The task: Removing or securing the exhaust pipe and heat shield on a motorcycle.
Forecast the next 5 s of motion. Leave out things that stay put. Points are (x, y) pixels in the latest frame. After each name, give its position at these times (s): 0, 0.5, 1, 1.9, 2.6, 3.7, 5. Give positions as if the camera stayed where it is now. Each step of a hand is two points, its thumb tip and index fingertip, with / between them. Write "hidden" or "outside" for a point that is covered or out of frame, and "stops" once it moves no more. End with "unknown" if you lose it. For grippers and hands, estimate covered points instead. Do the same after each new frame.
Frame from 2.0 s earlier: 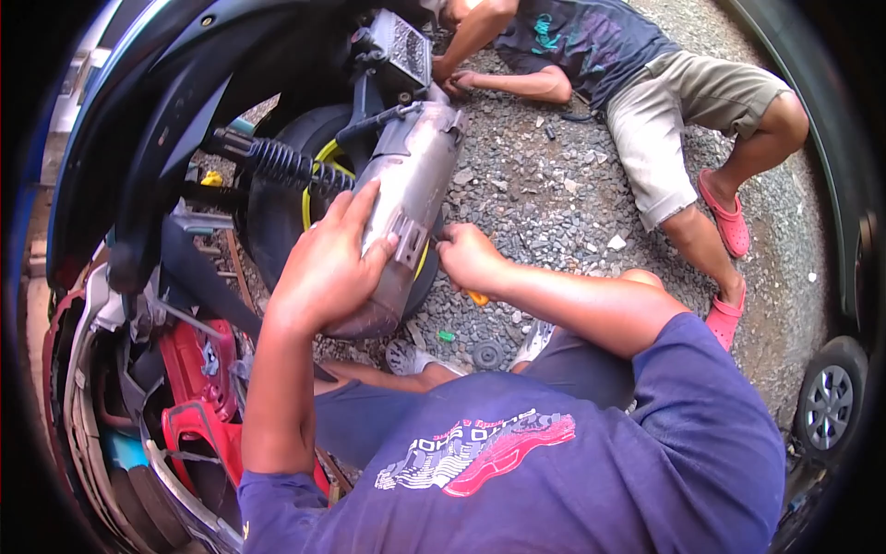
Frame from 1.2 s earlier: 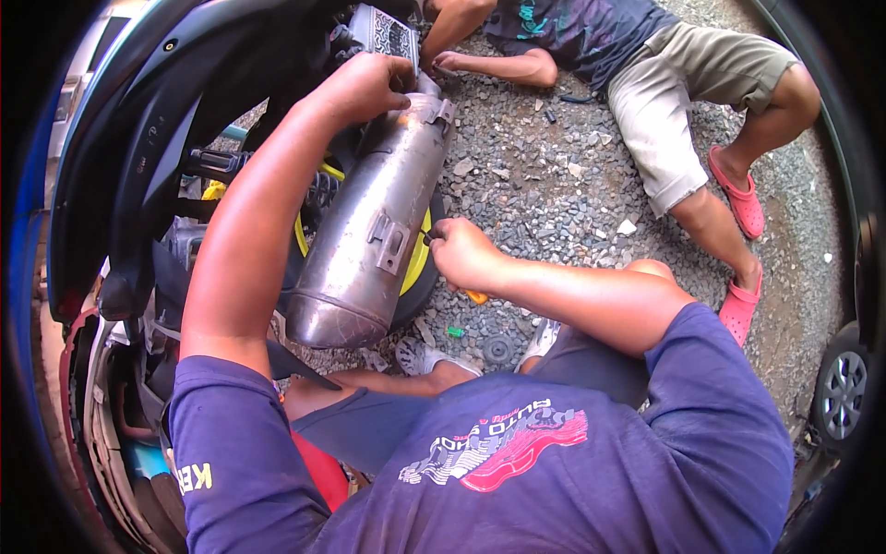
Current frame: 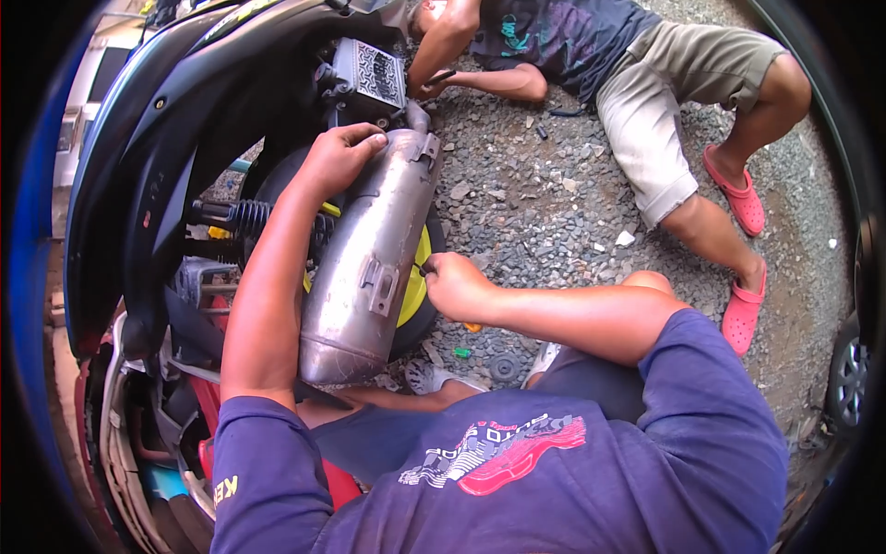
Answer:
steel exhaust muffler: (371, 256) (375, 258) (377, 254) (372, 254) (373, 256) (398, 245) (395, 251)
left hand: (381, 138)/(380, 137) (383, 137)/(382, 133) (387, 138)/(384, 134) (389, 138)/(388, 134) (385, 131)/(389, 133) (382, 258)/(369, 214) (351, 291)/(345, 243)

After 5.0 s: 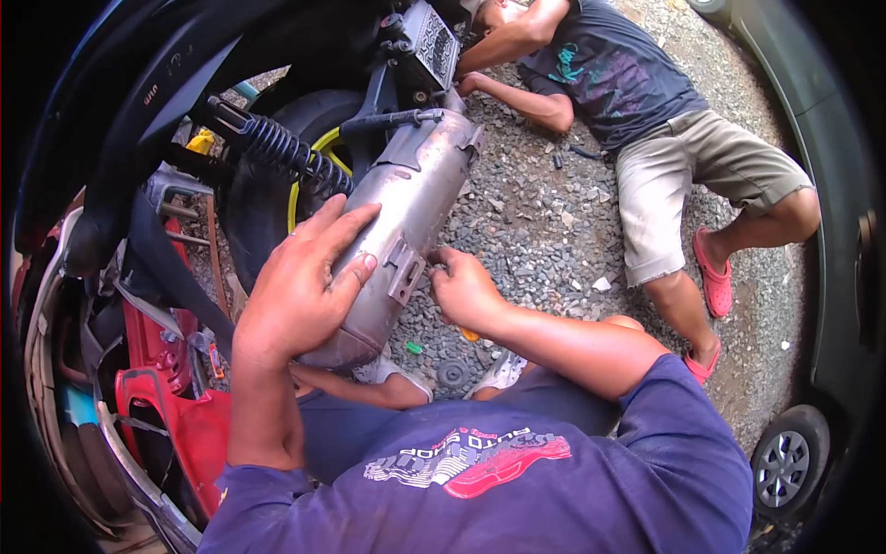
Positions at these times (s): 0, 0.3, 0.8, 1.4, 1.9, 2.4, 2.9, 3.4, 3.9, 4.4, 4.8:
steel exhaust muffler: (395, 233) (401, 230) (381, 232) (379, 231) (384, 232) (378, 229) stops
yellow-handled screwdriver: (468, 332) (457, 332) (454, 330) (456, 331) (455, 329) (451, 330) (452, 330) (449, 331) stops
left hand: (360, 263)/(367, 208) (361, 261)/(367, 200) (420, 126)/(428, 82) (443, 119)/(442, 112) (449, 116)/(443, 109) (445, 115)/(437, 107) (443, 114)/(436, 110) (440, 106)/(429, 117) (437, 113)/(426, 110) stops

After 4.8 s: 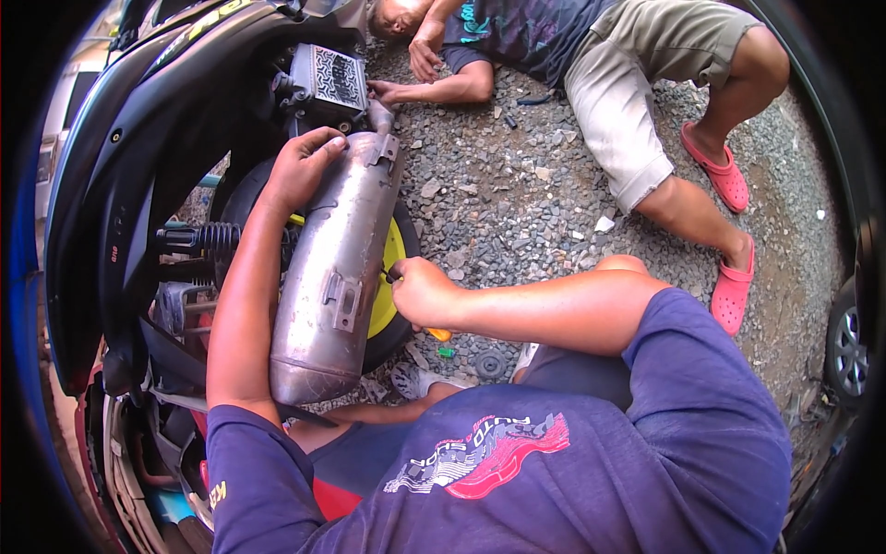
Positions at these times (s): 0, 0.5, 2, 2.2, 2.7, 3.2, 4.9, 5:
yellow-handled screwdriver: (438, 332) (438, 333) (450, 296) (426, 317) (419, 324) (429, 302) (454, 292) (454, 292)
left hand: (341, 144)/(344, 143) (346, 143)/(342, 137) (345, 146)/(336, 146) (344, 147)/(337, 146) (340, 149)/(335, 148) (337, 145)/(334, 142) (285, 302)/(325, 284) (287, 303)/(326, 282)
right hand: (402, 288)/(395, 292) (402, 287)/(393, 284) (404, 278)/(388, 285) (389, 285)/(389, 287) (385, 291)/(381, 298) (388, 281)/(385, 289) (405, 274)/(405, 283) (406, 274)/(406, 284)

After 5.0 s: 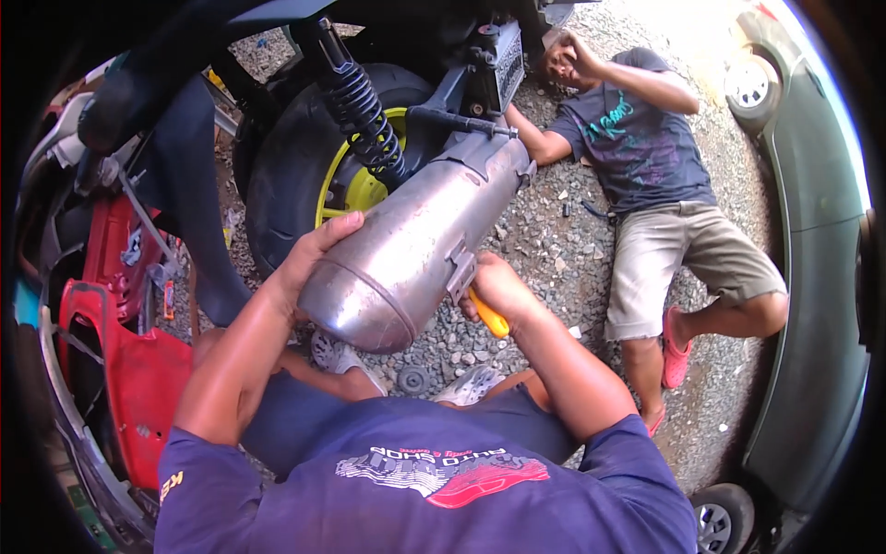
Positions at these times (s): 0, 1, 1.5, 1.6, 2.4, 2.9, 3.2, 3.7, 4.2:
steel exhaust muffler: (422, 235) (420, 255) (445, 242) (444, 241) (454, 242) (433, 256) (426, 257) (419, 251) (422, 250)
left hand: (354, 212)/(392, 221) (426, 261)/(452, 253) (443, 259)/(475, 249) (437, 260)/(470, 251) (448, 239)/(486, 239) (424, 244)/(463, 244) (426, 258)/(464, 261) (434, 263)/(467, 267) (437, 267)/(465, 271)
right hand: (457, 269)/(449, 276) (480, 257)/(486, 244) (520, 168)/(522, 152) (514, 137)/(512, 118) (509, 128)/(520, 133) (514, 125)/(520, 147) (510, 122)/(515, 146) (507, 123)/(507, 146) (449, 125)/(482, 130)

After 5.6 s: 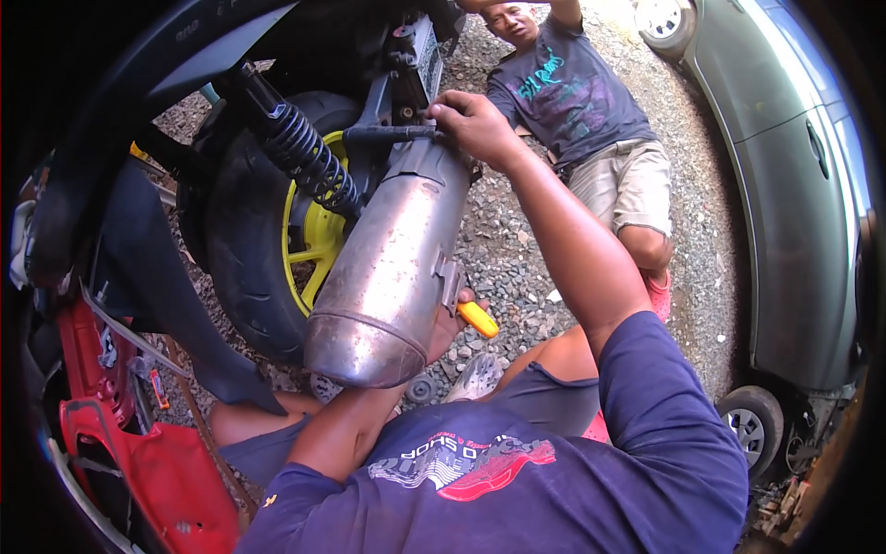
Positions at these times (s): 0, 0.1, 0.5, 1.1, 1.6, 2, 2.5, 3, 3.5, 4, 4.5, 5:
steel exhaust muffler: (396, 260) (397, 260) (389, 263) (385, 257) (371, 262) (361, 251) (425, 241) (419, 243) (408, 249) (410, 244) (416, 226) (418, 239)
yellow-handled screwdriver: (476, 319) (477, 318) (472, 320) (477, 309) (479, 301) (503, 284) (560, 232) (517, 150) (497, 126) (509, 133) (507, 135) (491, 136)
long metal bolt: (432, 122) (426, 106) (433, 116) (444, 133) (498, 184) (537, 226) (578, 276) (541, 188) hidden hidden hidden hidden
left hand: (422, 273)/(446, 271) (422, 273)/(447, 271) (417, 277)/(437, 276) (439, 275)/(447, 276) (451, 276)/(458, 267) (341, 330)/(357, 318) (375, 356)/(288, 235) (427, 280)/(377, 197) (431, 287)/(384, 202) (424, 279)/(392, 206) (425, 277)/(400, 219) (422, 273)/(394, 219)
right hand: (434, 112)/(428, 116) (438, 86)/(426, 99) (425, 55)/(403, 75) (445, 140)/(444, 129) (507, 263)/(498, 256) (506, 305)/(500, 289) (566, 249)/(544, 227) (526, 156)/(505, 140) (509, 126)/(488, 123) (512, 141)/(495, 129) (510, 140)/(493, 128) (491, 143)/(477, 125)

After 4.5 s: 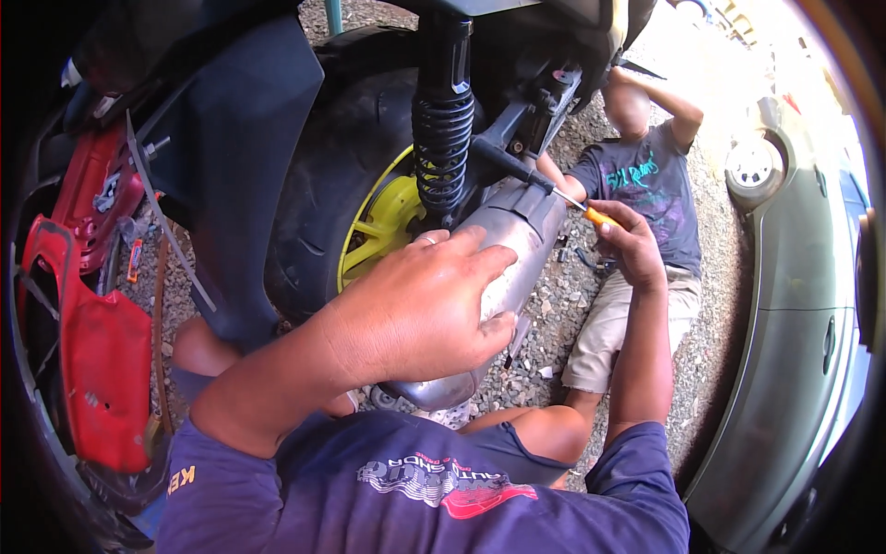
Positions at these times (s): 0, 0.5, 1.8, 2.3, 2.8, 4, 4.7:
steel exhaust muffler: (501, 263) (499, 277) (487, 279) (474, 280) stops
yellow-handled screwdriver: (601, 219) (588, 213) hidden hidden hidden (582, 204) (537, 302)
long metal bolt: hidden hidden (574, 234) (580, 238) (574, 240) hidden (538, 330)
left hand: (502, 320)/(499, 253) (506, 317)/(499, 251) (510, 320)/(505, 252) (489, 248)/(471, 204) (478, 154)/(451, 123) (466, 157)/(450, 130) (446, 145)/(437, 123)
right hand: (602, 225)/(592, 206) (587, 219)/(581, 196) (519, 167)/(548, 179) (525, 168)/(556, 181) (520, 170)/(565, 192) (577, 213)/(603, 229) (533, 313)/(532, 299)

